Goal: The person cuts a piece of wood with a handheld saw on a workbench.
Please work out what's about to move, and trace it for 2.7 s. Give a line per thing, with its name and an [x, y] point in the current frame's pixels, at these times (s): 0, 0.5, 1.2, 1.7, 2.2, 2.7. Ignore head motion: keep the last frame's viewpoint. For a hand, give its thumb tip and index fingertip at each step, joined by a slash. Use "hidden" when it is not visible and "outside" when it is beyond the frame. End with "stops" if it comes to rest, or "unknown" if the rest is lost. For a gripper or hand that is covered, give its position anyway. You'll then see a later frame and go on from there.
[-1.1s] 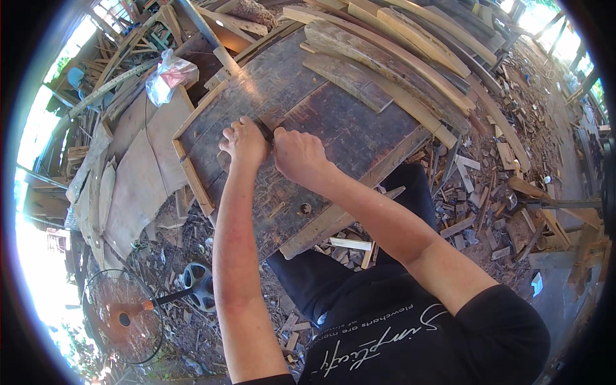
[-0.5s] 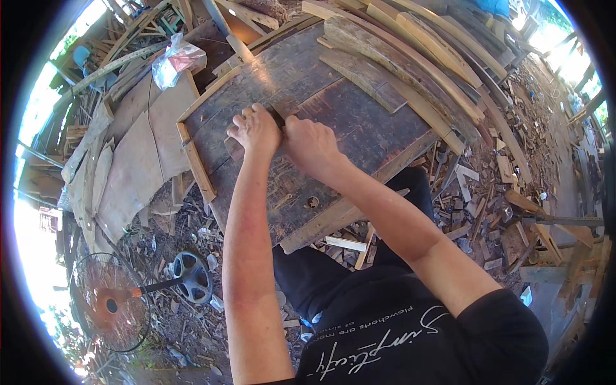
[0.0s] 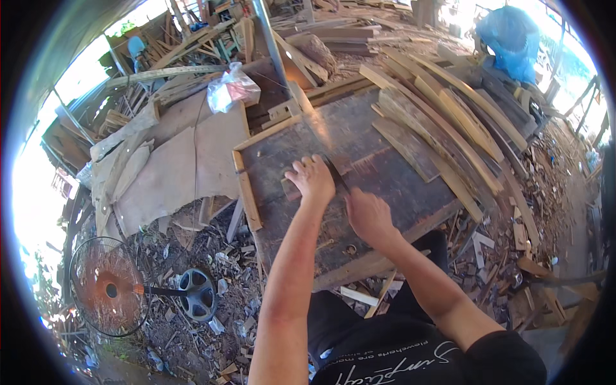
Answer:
right hand: [347, 197]/[356, 201] [357, 209]/[365, 212] [347, 191]/[355, 192] [355, 204]/[363, 208] [357, 206]/[364, 209] [353, 195]/[360, 198]

